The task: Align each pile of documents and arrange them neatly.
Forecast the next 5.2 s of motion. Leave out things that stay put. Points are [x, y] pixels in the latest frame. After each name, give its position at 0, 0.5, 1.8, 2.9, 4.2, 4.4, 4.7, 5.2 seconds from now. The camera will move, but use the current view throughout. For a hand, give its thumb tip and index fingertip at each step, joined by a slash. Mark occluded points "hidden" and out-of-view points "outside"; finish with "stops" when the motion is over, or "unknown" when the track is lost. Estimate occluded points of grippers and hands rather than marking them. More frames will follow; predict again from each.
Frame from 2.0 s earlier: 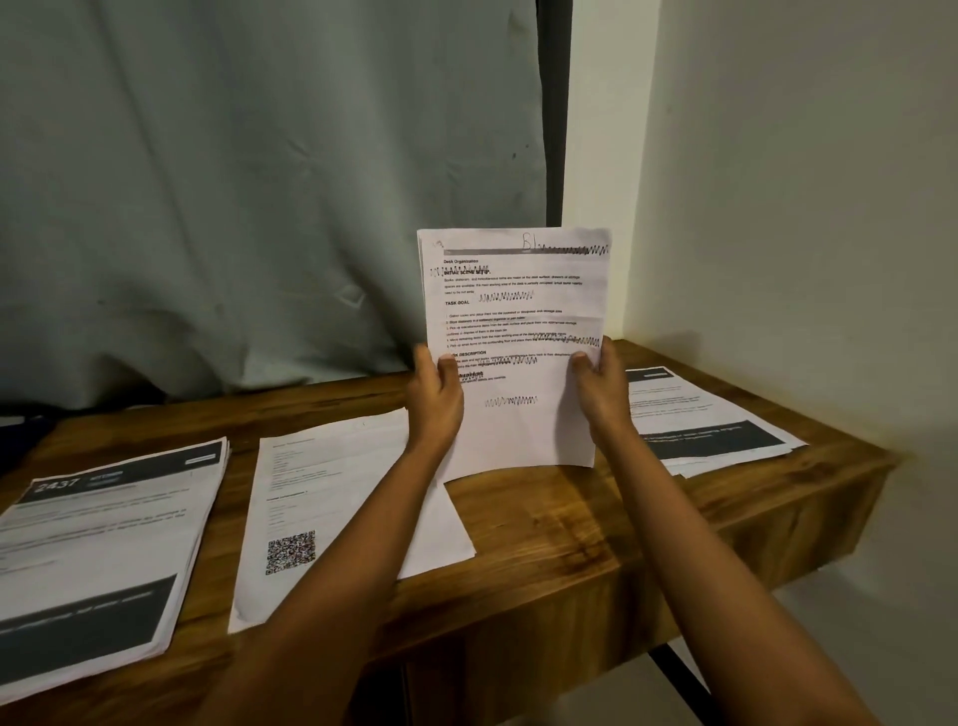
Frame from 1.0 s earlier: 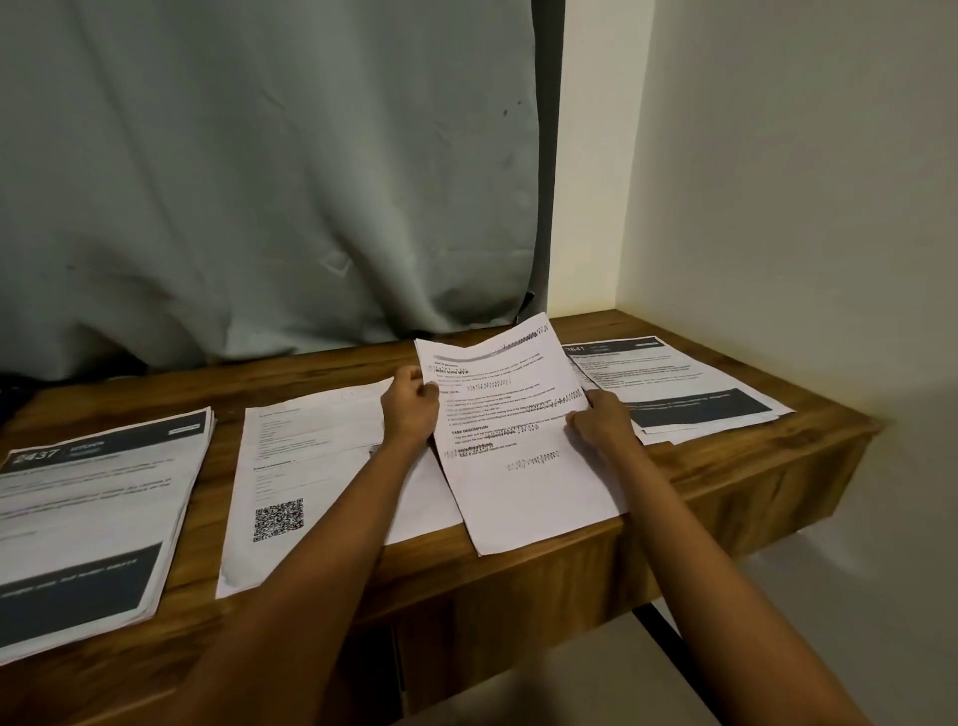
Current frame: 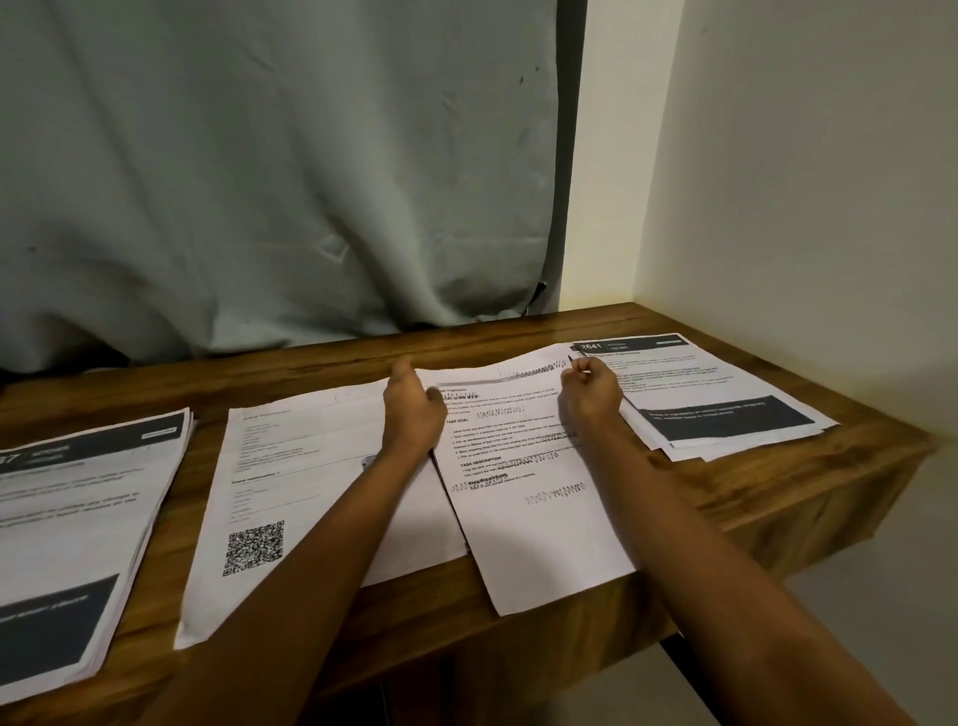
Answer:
stack of printed pages with pen scribbles: [524, 472] [537, 479] stops
left hand: [434, 383]/[416, 358] [497, 423]/[465, 392] [448, 402]/[435, 381] [422, 391]/[421, 387] [435, 384]/[441, 387] stops
right hand: [571, 372]/[566, 368] [555, 384]/[560, 370] [516, 399]/[522, 365] [453, 392]/[442, 375] [460, 380]/[454, 377] [461, 374]/[453, 368] [456, 376]/[447, 367] [450, 378]/[444, 371]

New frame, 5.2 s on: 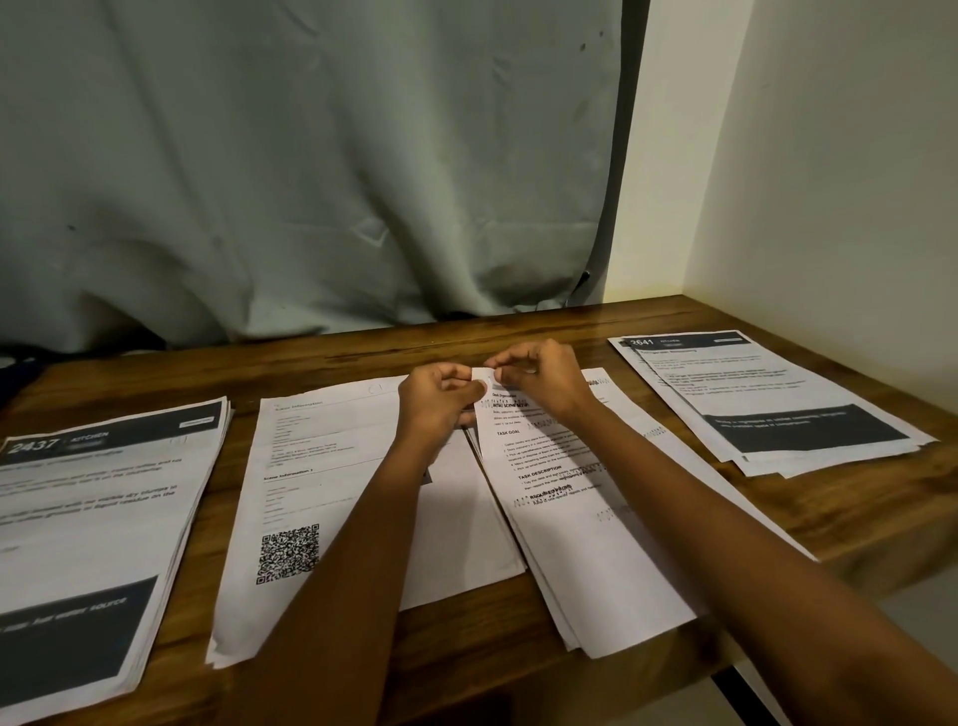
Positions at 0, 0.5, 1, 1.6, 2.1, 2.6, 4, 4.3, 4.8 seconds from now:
left hand: [484, 381]/[480, 379] [477, 373]/[482, 370] [478, 368]/[481, 369] [488, 402]/[466, 389] [467, 378]/[468, 379] [468, 365]/[467, 360] [480, 367]/[482, 367] stops
right hand: [497, 374]/[490, 365] [496, 382]/[491, 375] [496, 381]/[493, 376] [520, 377]/[516, 370] [518, 374]/[515, 366] [517, 371]/[515, 360] [502, 371]/[499, 355] [503, 369]/[499, 359] [495, 367]/[492, 362]

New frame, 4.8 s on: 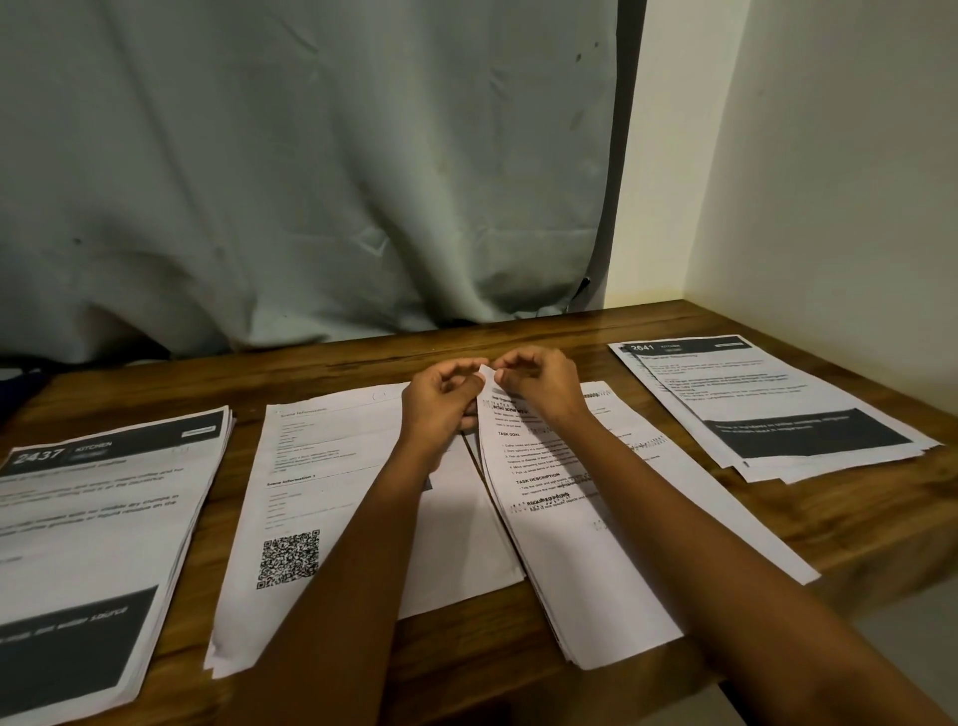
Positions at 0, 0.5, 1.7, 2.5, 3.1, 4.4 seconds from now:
left hand: [481, 375]/[484, 367] [467, 388]/[460, 386] [469, 379]/[475, 366] stops
right hand: [495, 374]/[492, 369] [538, 350]/[535, 347] [507, 370]/[506, 367] [509, 366]/[509, 368] [512, 369]/[510, 368] [484, 380]/[481, 370]

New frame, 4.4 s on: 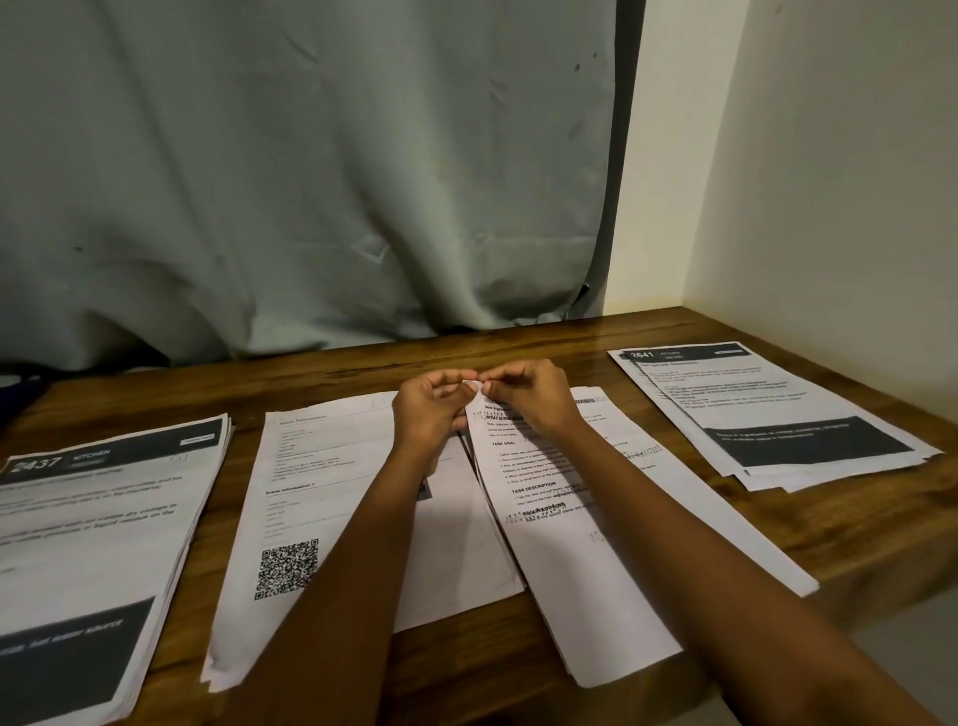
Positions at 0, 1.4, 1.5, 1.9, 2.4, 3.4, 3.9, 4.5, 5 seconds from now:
stack of printed pages with pen scribbles: [584, 512] [578, 510] [578, 509] [587, 502] [611, 434] [637, 333] [622, 336] [611, 409] [598, 465]
left hand: [472, 383]/[475, 379] [471, 408]/[468, 404] [476, 400]/[465, 387] [489, 372]/[485, 365] [467, 311]/[470, 307] [535, 313]/[517, 308] [531, 334]/[521, 336] [512, 388]/[489, 376] [547, 443]/[505, 418]
right hand: [483, 388]/[480, 378] [474, 411]/[466, 403] [476, 406]/[467, 399] [492, 365]/[485, 358] [633, 287]/[664, 272] [668, 336]/[662, 318] [659, 350]/[648, 336] [659, 379]/[659, 376] [655, 421]/[655, 410]

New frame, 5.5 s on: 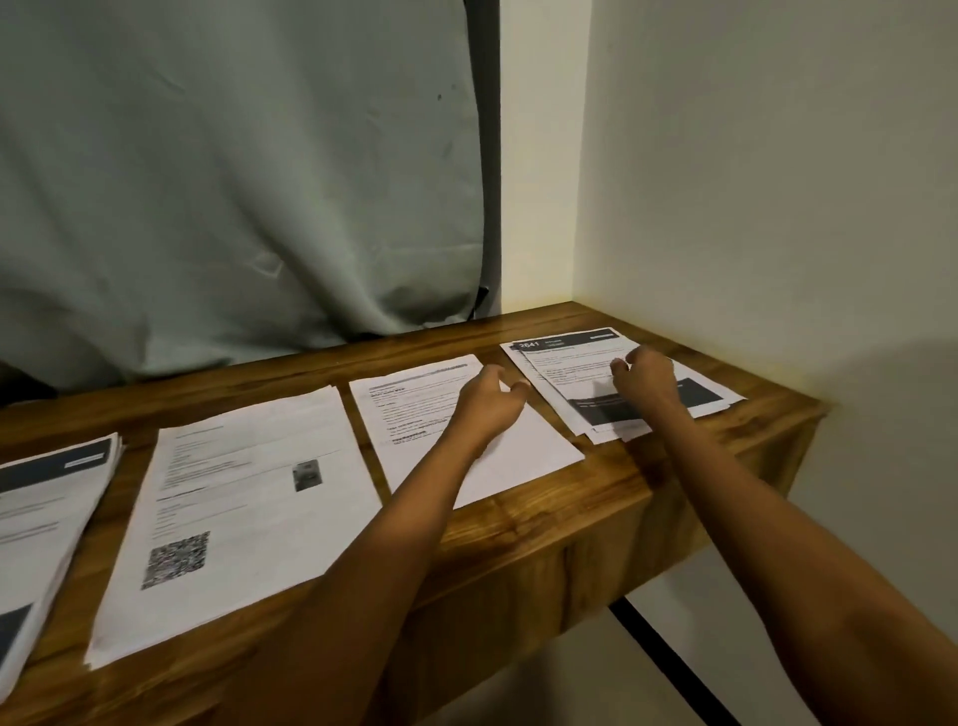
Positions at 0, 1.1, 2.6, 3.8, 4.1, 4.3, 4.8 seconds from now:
dark-banded papers headed 2641 Kitchen: [606, 379] [620, 376] [403, 308] [351, 329] [315, 443] [307, 479] [310, 502]
left hand: [526, 377]/[507, 366] [594, 386]/[585, 373] [321, 271]/[311, 258] [242, 286]/[239, 274] [207, 394]/[216, 369] [202, 442]/[195, 428] [268, 388]/[251, 348]
right hand: [615, 359]/[630, 359] [665, 388]/[693, 379] [475, 332]/[476, 314] [440, 309]/[427, 297] [382, 376]/[384, 375] [369, 415]/[373, 405] [369, 438]/[362, 424]

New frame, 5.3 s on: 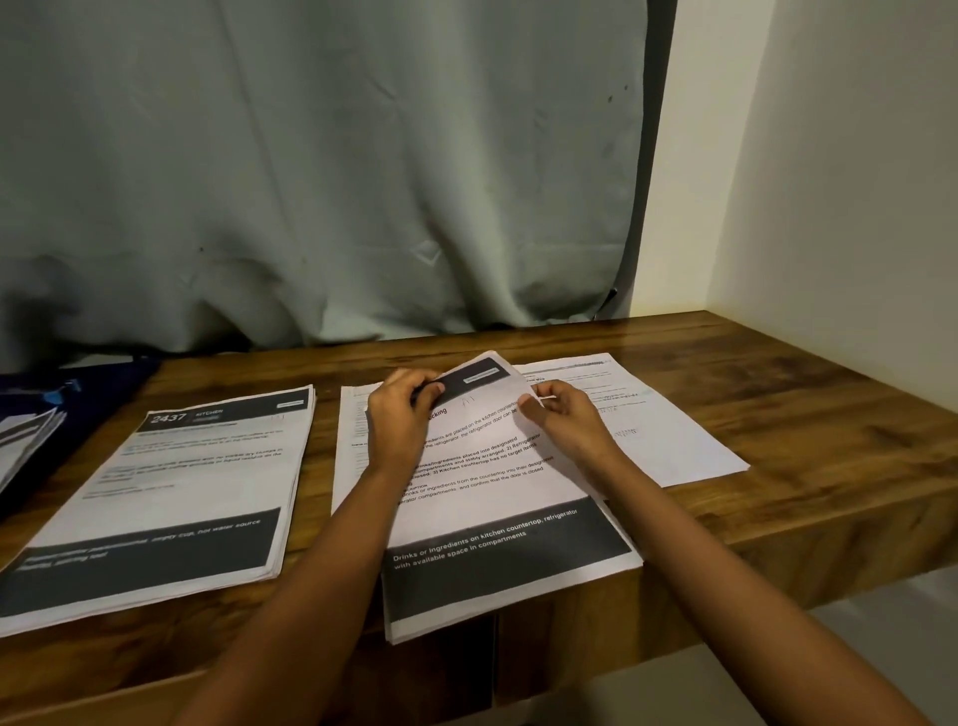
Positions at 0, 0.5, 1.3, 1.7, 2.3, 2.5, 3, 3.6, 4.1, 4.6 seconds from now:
dark-banded papers headed 2641 Kitchen: [486, 486] [488, 487] [483, 497] [484, 506] [423, 500] [390, 508] [374, 522] [337, 525] [324, 537] [314, 538]
printed sheets headed Potted Plants: hidden hidden [494, 388] [514, 370] [545, 465] [527, 475] [513, 484] [496, 486] stops
left hand: [435, 383]/[438, 379] [444, 388]/[444, 387] [447, 386]/[451, 397] [442, 391]/[446, 394] [399, 372]/[407, 385] [373, 374]/[379, 386] [352, 400]/[360, 381] [450, 655]/[464, 488] [439, 647]/[466, 534] [446, 633]/[457, 559]
right hand: [518, 393]/[520, 394] [526, 363]/[511, 373] [519, 390]/[529, 373] [525, 380]/[536, 380] [533, 377]/[536, 383] [532, 378]/[535, 379] [527, 433]/[534, 405] [518, 448]/[518, 426] [547, 455]/[568, 444] [553, 475]/[576, 456]

